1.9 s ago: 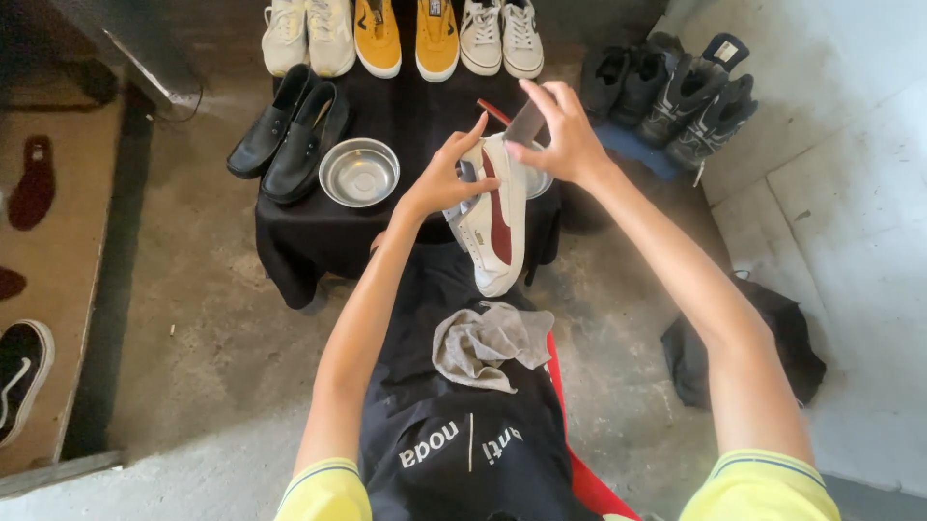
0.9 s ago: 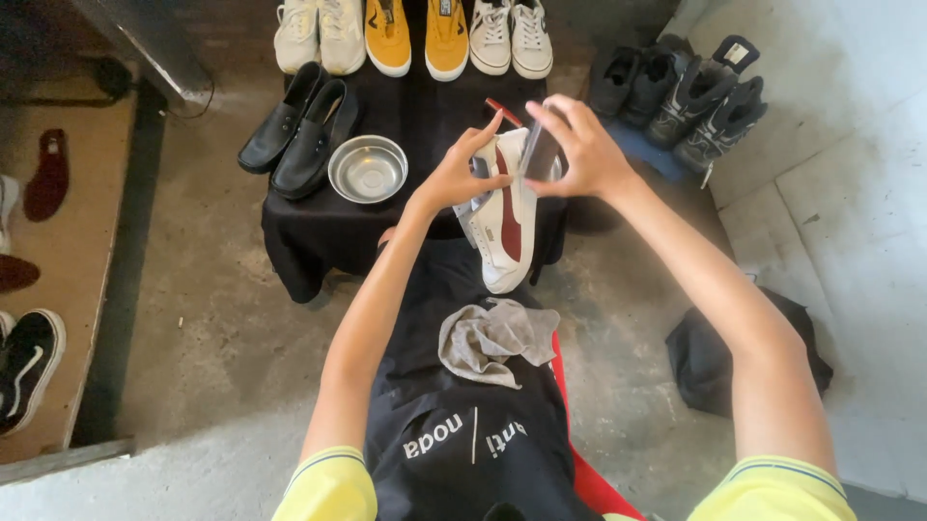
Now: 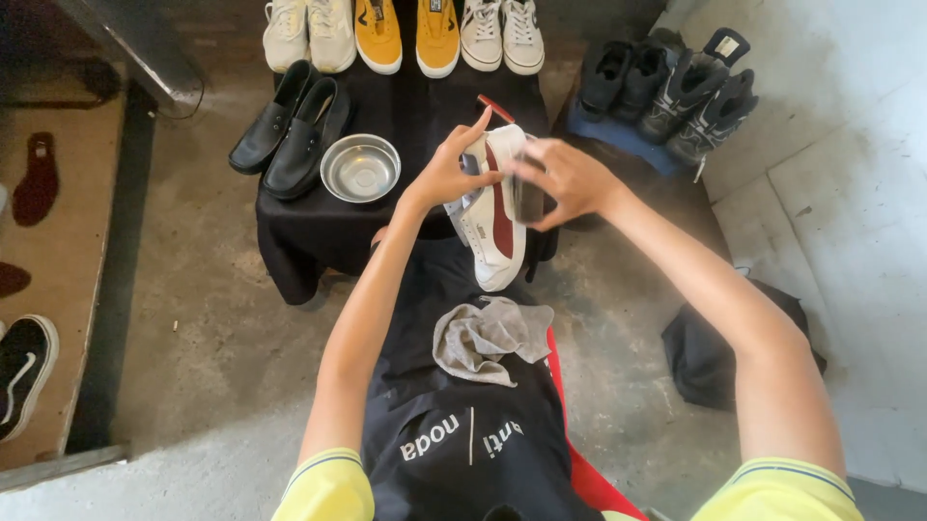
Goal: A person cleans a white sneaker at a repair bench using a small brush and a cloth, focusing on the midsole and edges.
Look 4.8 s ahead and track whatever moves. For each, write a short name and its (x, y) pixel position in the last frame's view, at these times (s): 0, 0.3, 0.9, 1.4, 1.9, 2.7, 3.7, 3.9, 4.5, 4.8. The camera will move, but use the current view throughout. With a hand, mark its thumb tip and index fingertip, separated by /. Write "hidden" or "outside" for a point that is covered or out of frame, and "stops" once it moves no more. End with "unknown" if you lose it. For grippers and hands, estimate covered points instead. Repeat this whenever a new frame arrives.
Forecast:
dark rectangular shoe brush: (527, 194) (534, 156) (533, 117) (522, 118) (538, 129) (525, 217) (522, 221) (538, 148) (538, 169) (538, 169)
right hand: (520, 229)/(503, 164) (510, 193)/(514, 113) (516, 145)/(524, 78) (507, 141)/(501, 93) (526, 161)/(528, 94) (525, 249)/(505, 192) (522, 245)/(503, 196) (527, 186)/(526, 119) (531, 207)/(524, 143) (535, 205)/(524, 143)

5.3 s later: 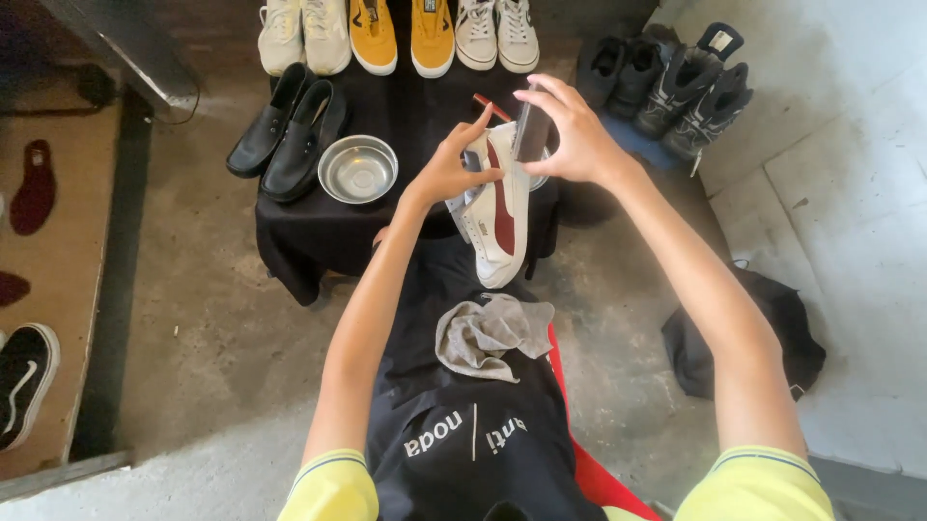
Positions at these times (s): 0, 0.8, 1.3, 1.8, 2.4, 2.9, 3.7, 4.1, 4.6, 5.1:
white sneaker with maroon stripe: (495, 207) (482, 201) (481, 201) (485, 198) (490, 205) (487, 203) (483, 202) (476, 199) (490, 205) (492, 205)
dark rectangular shoe brush: (532, 129) (523, 241) (525, 266) (527, 256) (532, 165) (526, 197) (520, 169) (519, 259) (527, 139) (533, 193)
left hand: (502, 171)/(491, 103) (483, 166)/(469, 101) (486, 166)/(466, 101) (489, 165)/(475, 98) (499, 168)/(486, 101) (492, 168)/(479, 101) (488, 165)/(467, 101) (478, 166)/(454, 103) (497, 168)/(484, 100) (503, 170)/(489, 101)
right hand: (523, 168)/(517, 94) (528, 274)/(502, 223) (534, 294)/(500, 253) (531, 286)/(510, 239) (512, 194)/(532, 128) (504, 226)/(528, 161) (492, 183)/(540, 134) (493, 271)/(528, 220) (495, 149)/(552, 99) (505, 205)/(551, 156)

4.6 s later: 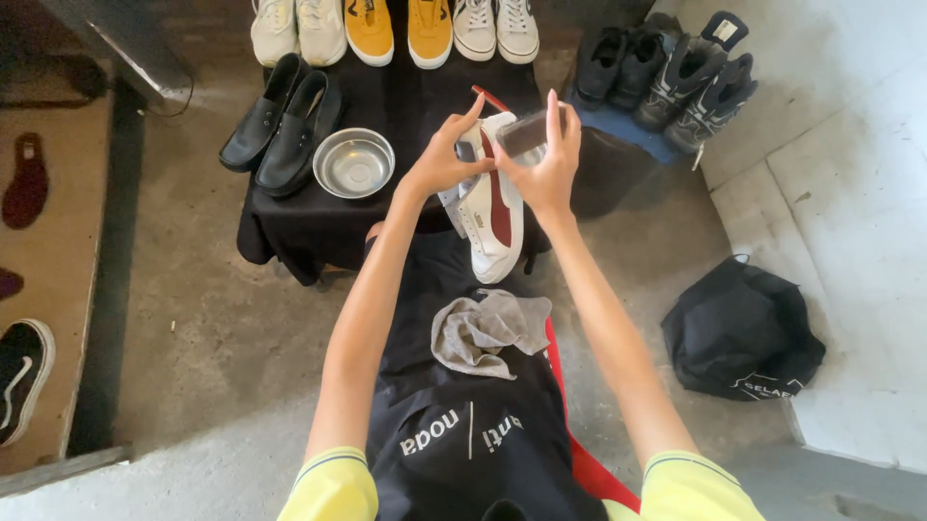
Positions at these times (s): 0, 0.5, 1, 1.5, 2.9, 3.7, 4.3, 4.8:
dark rectangular shoe brush: (527, 133) (534, 189) (528, 225) (529, 115) (518, 217) (524, 212) (537, 127) (548, 133)
left hand: (497, 163)/(483, 93) (503, 166)/(488, 95) (488, 162)/(472, 94) (501, 163)/(489, 95) (472, 155)/(450, 93) (474, 159)/(454, 95) (512, 168)/(500, 97) (520, 176)/(511, 101)
right hand: (495, 144)/(553, 93) (505, 201)/(552, 151) (502, 240)/(540, 190) (497, 122)/(547, 71) (500, 242)/(519, 181) (501, 238)/(531, 173) (514, 155)/(543, 82) (536, 170)/(543, 86)

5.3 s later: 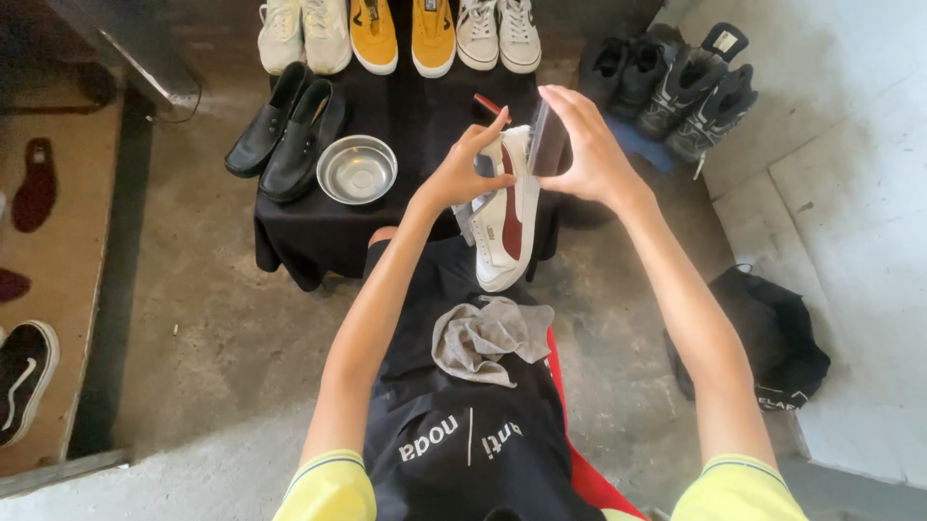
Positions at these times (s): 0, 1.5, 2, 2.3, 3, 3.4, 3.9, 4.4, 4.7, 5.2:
dark rectangular shoe brush: (546, 139) (526, 120) (537, 118) (529, 117) (522, 128) (522, 129) (516, 120) (525, 123) (527, 130) (520, 117)
left hand: (516, 183)/(507, 107) (509, 186)/(499, 112) (523, 197)/(519, 119) (518, 197)/(513, 119) (506, 194)/(492, 115) (510, 204)/(496, 118) (505, 201)/(490, 117) (510, 205)/(496, 119) (507, 204)/(491, 119) (506, 200)/(488, 117)
right hand: (537, 182)/(542, 93) (528, 163)/(503, 76) (535, 153)/(514, 85) (525, 145)/(509, 89) (523, 166)/(489, 98) (513, 165)/(493, 99) (505, 148)/(500, 93) (517, 151)/(505, 101) (523, 155)/(499, 108) (509, 141)/(500, 94)

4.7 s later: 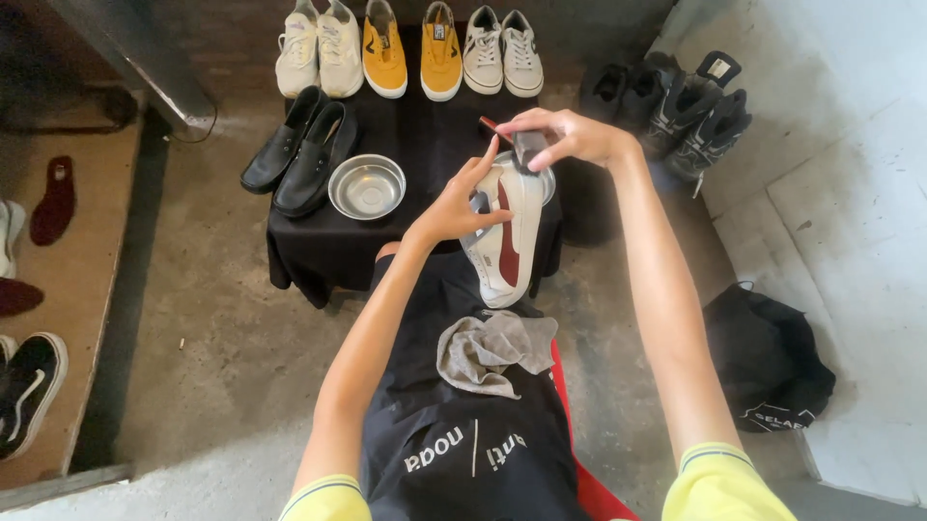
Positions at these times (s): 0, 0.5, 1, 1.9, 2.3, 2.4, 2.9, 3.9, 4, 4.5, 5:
white sneaker with maroon stripe: (504, 234) (500, 233) (495, 229) (491, 225) (491, 226) (489, 224) (494, 224) stops
dark rectangular shoe brush: (530, 149) (523, 137) (532, 146) (533, 188) (534, 195) (532, 210) (541, 201) (539, 228) (543, 185) (538, 256) (530, 244)
left hand: (510, 219)/(495, 139) (509, 216)/(493, 137) (506, 201)/(489, 127) (498, 198)/(477, 130) (500, 197)/(481, 129) (498, 198)/(477, 129) (504, 198)/(491, 129) (502, 191)/(489, 128) (508, 192)/(497, 127) (502, 190)/(490, 128) (507, 189)/(497, 123)
right hand: (526, 173)/(503, 129) (512, 160)/(504, 116) (516, 172)/(511, 122) (503, 195)/(533, 167) (501, 201)/(532, 176) (500, 216)/(531, 194) (509, 204)/(541, 182) (514, 242)/(535, 211) (514, 200)/(546, 167) (525, 285)/(529, 233) (523, 275)/(513, 228)

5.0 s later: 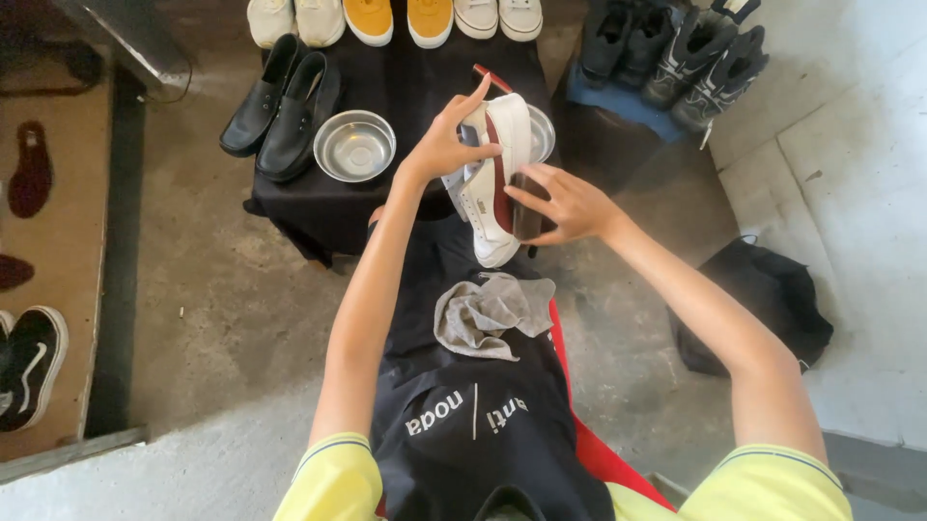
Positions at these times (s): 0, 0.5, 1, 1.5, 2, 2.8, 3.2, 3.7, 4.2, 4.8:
dark rectangular shoe brush: (527, 207) (529, 234) (531, 247) (529, 244) (532, 212) (530, 227) (530, 245) (539, 203) (541, 161) (538, 148)
right hand: (520, 239)/(508, 191) (536, 269)/(505, 228) (534, 278)/(502, 238) (540, 275)/(504, 233) (535, 248)/(509, 199) (541, 265)/(504, 219) (541, 277)/(506, 239) (547, 242)/(519, 189) (544, 201)/(528, 141) (517, 182)/(535, 114)

